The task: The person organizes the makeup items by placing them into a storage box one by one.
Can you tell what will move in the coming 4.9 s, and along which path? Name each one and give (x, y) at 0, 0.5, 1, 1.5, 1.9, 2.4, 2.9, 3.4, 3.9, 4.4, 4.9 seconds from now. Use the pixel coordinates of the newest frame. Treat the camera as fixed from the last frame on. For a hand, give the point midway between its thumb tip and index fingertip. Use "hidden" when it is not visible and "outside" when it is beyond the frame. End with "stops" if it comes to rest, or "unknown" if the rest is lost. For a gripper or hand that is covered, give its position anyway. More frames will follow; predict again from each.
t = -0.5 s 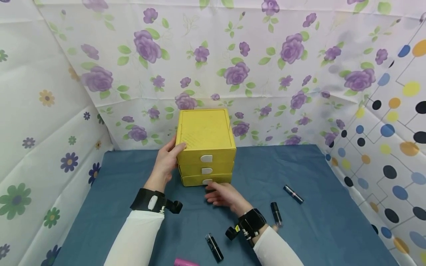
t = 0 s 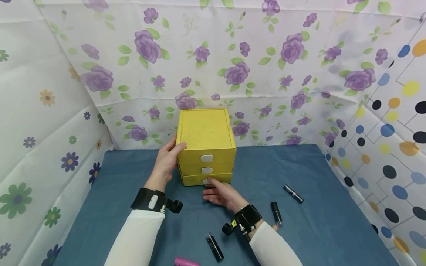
yellow drawer with white handle: (206, 180) (207, 182) (207, 187) (208, 190) (208, 194) stops
right hand: (204, 180) (204, 184) (205, 195) (206, 203) (207, 209) (208, 213) (216, 213) (247, 195) (287, 186) (287, 190) (288, 190)

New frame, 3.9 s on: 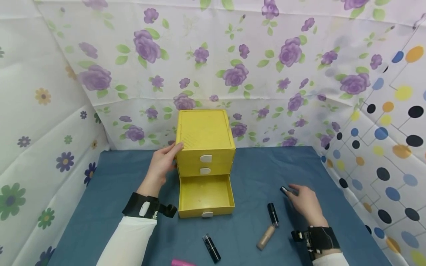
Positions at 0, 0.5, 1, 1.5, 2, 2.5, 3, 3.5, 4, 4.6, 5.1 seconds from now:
black lipstick with metallic band: (288, 194) (288, 193) (288, 192) (286, 188) (255, 186) (234, 190) (222, 192) (213, 193) (203, 194) (191, 197) (189, 198)
right hand: (283, 187) (284, 191) (284, 191) (281, 183) (249, 177) (228, 180) (216, 183) (207, 184) (198, 186) (187, 192) (184, 196)

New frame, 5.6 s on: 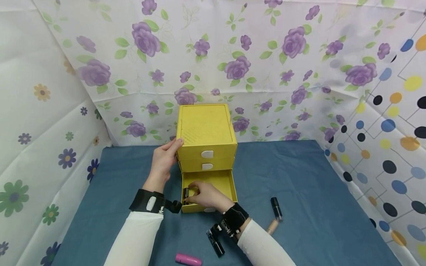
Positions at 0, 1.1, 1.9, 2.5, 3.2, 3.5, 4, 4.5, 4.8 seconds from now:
right hand: (185, 192) (190, 183) (226, 182) (253, 185) (264, 204) (268, 204) (269, 204) (271, 203) (271, 198)

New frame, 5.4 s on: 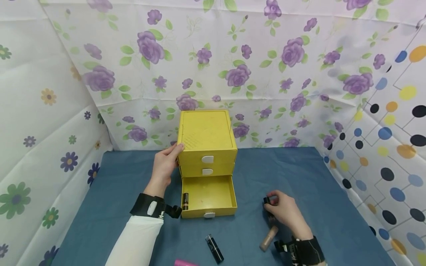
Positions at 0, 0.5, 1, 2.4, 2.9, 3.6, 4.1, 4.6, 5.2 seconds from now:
black lipstick tube: (269, 208) (250, 200) (225, 197) (202, 198) (198, 198) (192, 200) stops
right hand: (262, 199) (244, 192) (219, 187) (197, 189) (192, 192) (189, 193) (189, 194) (189, 193) (190, 186)

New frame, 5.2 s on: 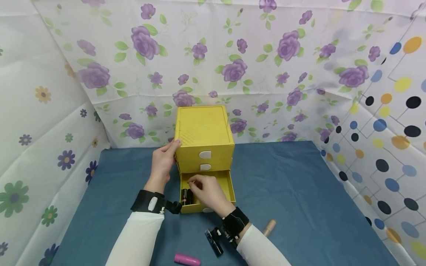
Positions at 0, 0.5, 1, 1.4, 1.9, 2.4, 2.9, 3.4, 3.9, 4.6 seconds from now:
right hand: (188, 182) (210, 183) (243, 202) (256, 212) (260, 215) (267, 214) (270, 212) (265, 212) (267, 213) (263, 210)

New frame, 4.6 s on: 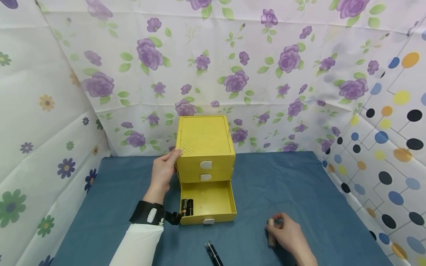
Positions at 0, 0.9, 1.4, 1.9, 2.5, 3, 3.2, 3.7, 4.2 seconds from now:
beige makeup tube: (271, 232) (241, 215) (223, 206) (214, 201) (204, 204) (203, 204) (201, 206) (196, 206) (197, 206)
right hand: (265, 221) (235, 201) (218, 193) (209, 189) (199, 196) (199, 195) (198, 199) (196, 198) (199, 194)

